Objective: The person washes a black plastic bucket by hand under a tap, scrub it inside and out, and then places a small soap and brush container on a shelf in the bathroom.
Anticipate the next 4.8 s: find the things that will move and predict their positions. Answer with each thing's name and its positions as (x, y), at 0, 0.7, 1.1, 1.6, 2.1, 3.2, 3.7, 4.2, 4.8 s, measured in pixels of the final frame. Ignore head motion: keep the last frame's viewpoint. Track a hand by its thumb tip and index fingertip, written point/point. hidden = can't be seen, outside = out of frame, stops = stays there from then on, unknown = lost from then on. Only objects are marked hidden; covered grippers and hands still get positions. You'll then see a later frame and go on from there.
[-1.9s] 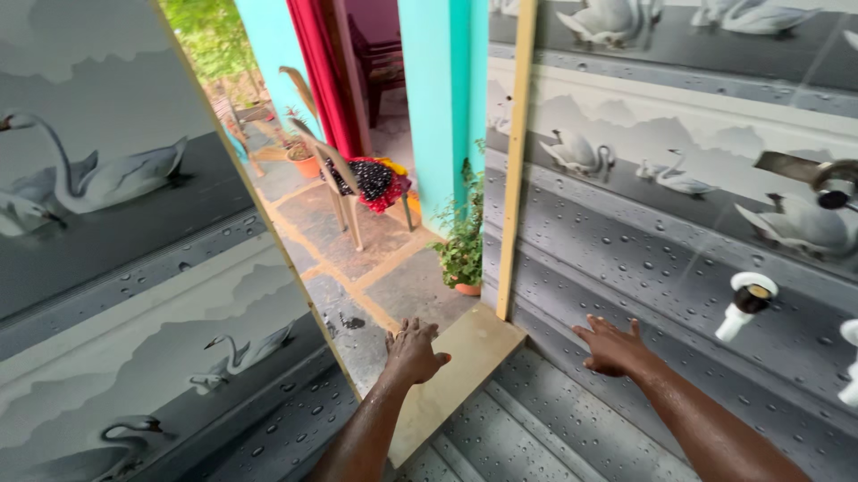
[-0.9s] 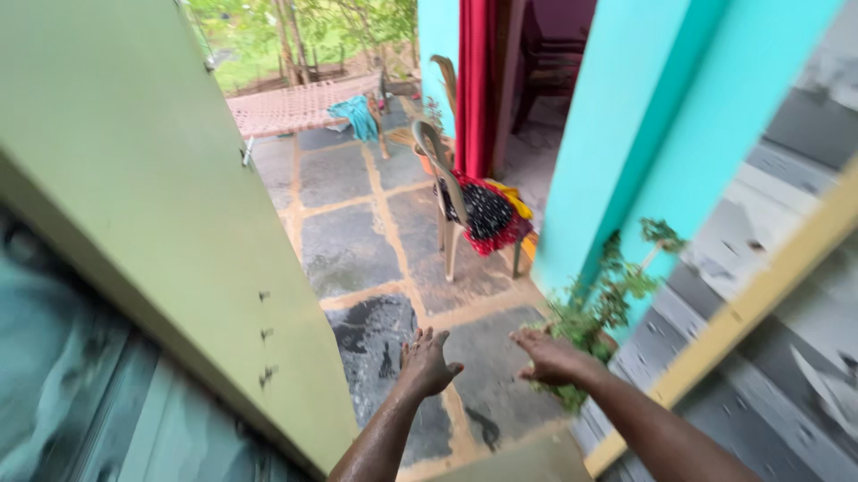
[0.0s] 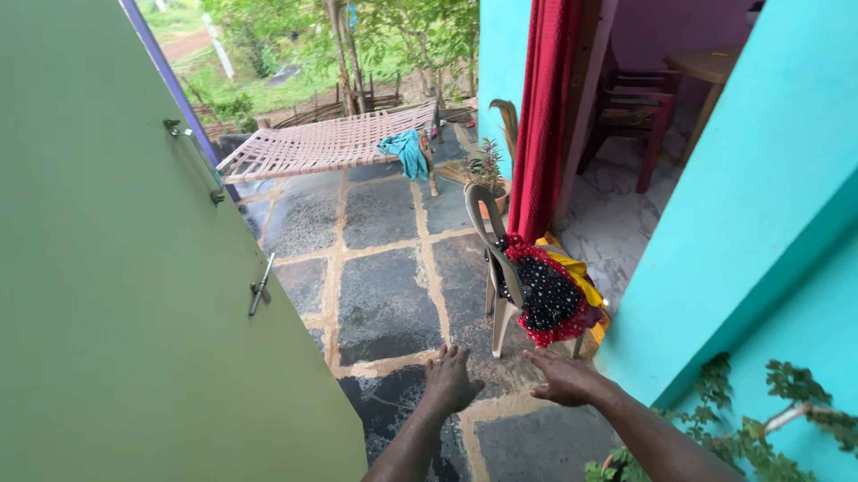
left hand: (484, 385)/(466, 348) (459, 322)/(439, 299) (429, 302)/(412, 280) (380, 286)/(367, 269) (351, 244)/(351, 235) (253, 215)/(250, 220) (220, 209)/(218, 213) (147, 230)/(134, 234) (86, 240)/(71, 244)
right hand: (532, 394)/(529, 350) (509, 316)/(497, 288) (473, 299)/(465, 274) (423, 280)/(413, 261) (395, 230)/(385, 222) (287, 204)/(274, 201) (240, 188)/(226, 187) (182, 206)/(166, 209) (114, 216)/(98, 219)

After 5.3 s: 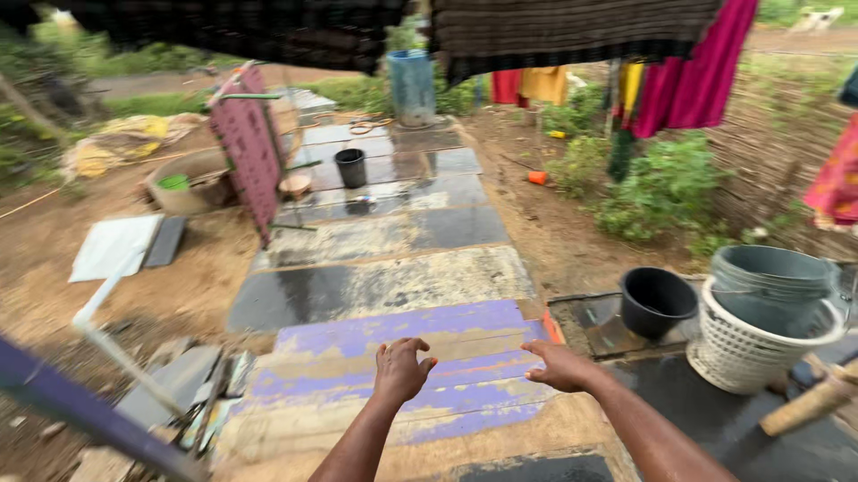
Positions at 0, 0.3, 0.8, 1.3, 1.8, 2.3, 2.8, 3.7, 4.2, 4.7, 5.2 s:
left hand: (434, 360)/(425, 348) (518, 316)/(513, 301) (647, 257)/(639, 243) (620, 244)/(614, 232) (590, 219)/(580, 212) (555, 213)/(546, 205) (471, 178)/(461, 173) (381, 154)/(373, 149) (366, 138)/(361, 135) (342, 132)/(337, 133) (344, 139)/(340, 139)
right hand: (528, 376)/(525, 345) (592, 344)/(593, 312) (671, 272)/(664, 246) (651, 259)/(645, 238) (644, 228)/(636, 211) (602, 217)/(593, 204) (511, 188)/(507, 182) (426, 156)/(425, 153) (406, 145)/(406, 143) (370, 133)/(370, 131) (365, 137)/(365, 137)

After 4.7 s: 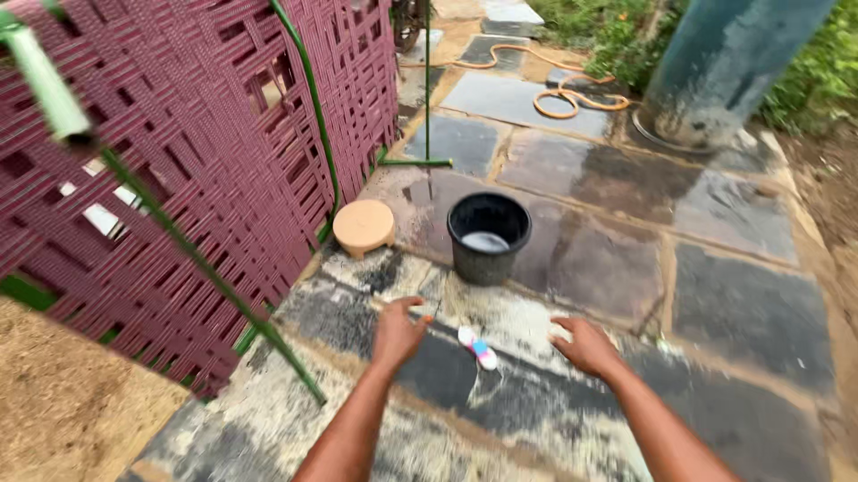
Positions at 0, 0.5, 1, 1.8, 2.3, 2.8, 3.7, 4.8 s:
black plastic bucket: (488, 237) (488, 237) (488, 237) (497, 227) (491, 228) (523, 258) (539, 274) (416, 324)
white soap and brush container: (477, 348) (477, 348) (477, 348) (470, 345) (463, 328) (461, 275) (474, 251) (378, 466)
left hand: (428, 319)/(416, 303) (464, 250)/(454, 243) (461, 273)/(449, 271) (491, 337)/(457, 346) (474, 326)/(449, 325) (474, 273)/(449, 269) (487, 255)/(464, 243) (403, 451)/outside
right hand: (550, 338)/(553, 319) (537, 246)/(536, 240) (503, 243)/(499, 236) (481, 251)/(483, 247) (485, 247)/(487, 243) (550, 213)/(555, 220) (583, 228)/(583, 236) (430, 334)/(404, 328)

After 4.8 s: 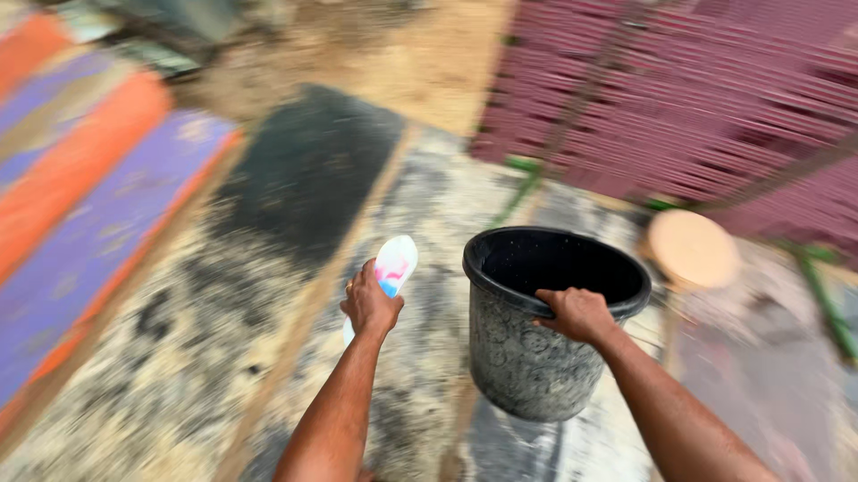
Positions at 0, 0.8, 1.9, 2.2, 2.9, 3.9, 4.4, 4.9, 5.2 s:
black plastic bucket: (550, 319) (47, 216) outside outside outside outside outside outside outside
white soap and brush container: (387, 277) outside outside outside outside outside outside outside outside
left hand: (400, 302)/(371, 259) outside outside outside outside outside outside outside outside
right hand: (534, 324)/(537, 290) (75, 210)/(64, 174) outside outside outside outside outside outside outside

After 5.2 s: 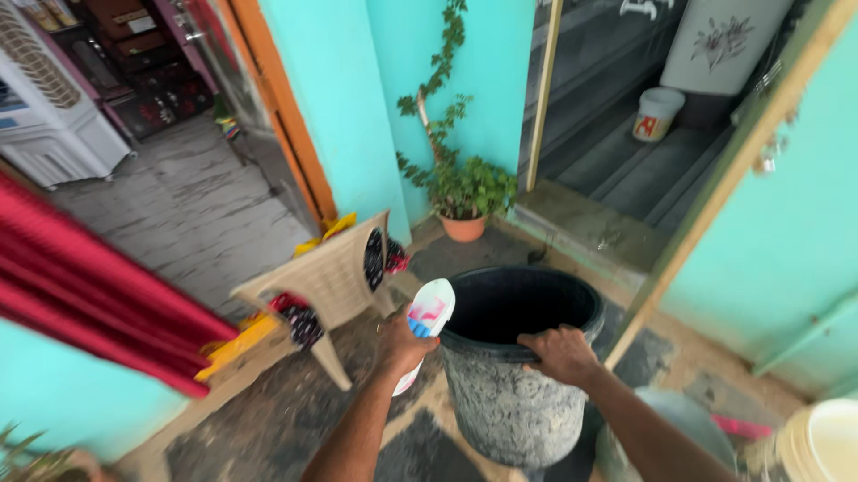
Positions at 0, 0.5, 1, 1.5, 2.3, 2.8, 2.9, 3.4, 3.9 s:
black plastic bucket: (520, 361) (537, 246) (554, 170) (620, 127) (689, 52) (749, 12) (761, 15) (789, 27) outside
white soap and brush container: (426, 321) (465, 201) (496, 124) (567, 90) (640, 22) (679, 5) (691, 6) outside outside
left hand: (438, 346)/(410, 304) (472, 219)/(453, 192) (499, 135)/(492, 123) (566, 98)/(564, 83) (637, 31)/(635, 23) (676, 13)/(676, 4) (687, 13)/(686, 3) outside outside
right hand: (527, 374)/(522, 343) (542, 255)/(539, 235) (558, 179)/(563, 166) (622, 132)/(626, 123) (694, 58)/(696, 54) (745, 24)/(753, 16) (759, 26)/(766, 19) (793, 32)/(798, 25) outside

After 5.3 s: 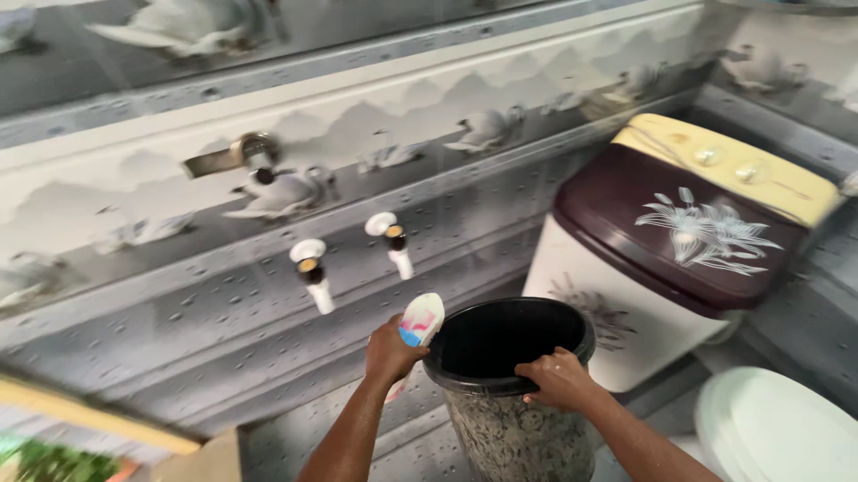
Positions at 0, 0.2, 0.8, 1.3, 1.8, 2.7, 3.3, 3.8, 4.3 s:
black plastic bucket: (515, 386) (461, 395) (385, 409) (374, 394) (393, 403) (376, 383) stops
white soap and brush container: (417, 329) (352, 359) (282, 418) (310, 419) (336, 435) (337, 337) (350, 330) (335, 329) (348, 331)
black tap knob: (311, 270) (311, 270) (311, 270) (311, 270) (311, 270) (311, 270) (314, 274) (317, 270) (336, 277)
left hand: (428, 353)/(407, 315) (365, 385)/(341, 350) (297, 432)/(262, 412) (324, 428)/(297, 419) (348, 438)/(321, 433) (352, 335)/(324, 334) (365, 332)/(337, 331) (350, 322)/(332, 326) (353, 331)/(352, 325)
right hand: (525, 404)/(519, 374) (471, 409)/(467, 379) (400, 427)/(396, 404) (401, 421)/(390, 411) (432, 422)/(419, 418) (291, 284)/(301, 256) (322, 288)/(304, 286) (312, 266)/(308, 249) (345, 320)/(338, 327)

